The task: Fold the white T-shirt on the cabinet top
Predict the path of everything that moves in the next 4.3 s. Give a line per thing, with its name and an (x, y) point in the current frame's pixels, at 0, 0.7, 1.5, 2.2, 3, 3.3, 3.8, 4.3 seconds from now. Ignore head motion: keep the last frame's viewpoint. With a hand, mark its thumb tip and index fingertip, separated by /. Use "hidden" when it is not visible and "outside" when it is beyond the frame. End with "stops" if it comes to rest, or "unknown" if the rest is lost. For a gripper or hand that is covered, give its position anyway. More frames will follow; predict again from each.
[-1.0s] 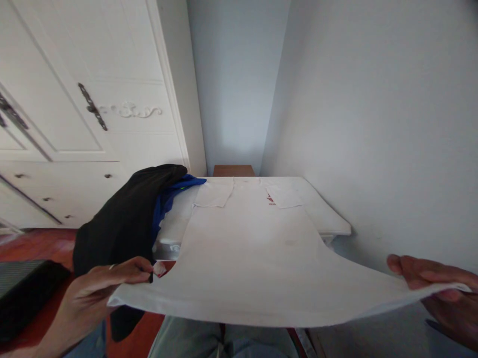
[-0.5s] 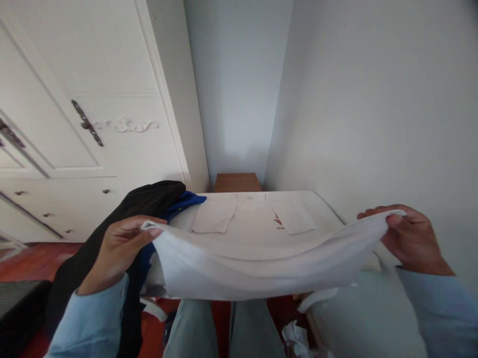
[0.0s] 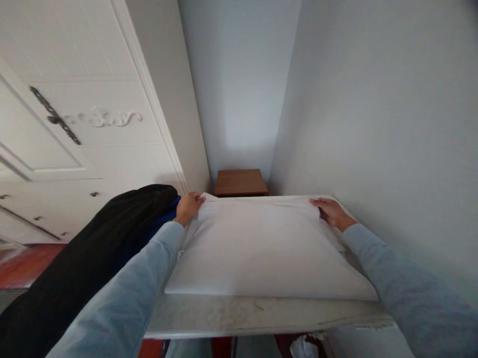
white T-shirt: (261, 245) (260, 243) (251, 268) stops
left hand: (204, 196)/(203, 200) (207, 209)/(200, 199) (222, 258)/(222, 235) (216, 284)/(218, 254) (226, 238)/(220, 223) (229, 240)/(220, 222) stops

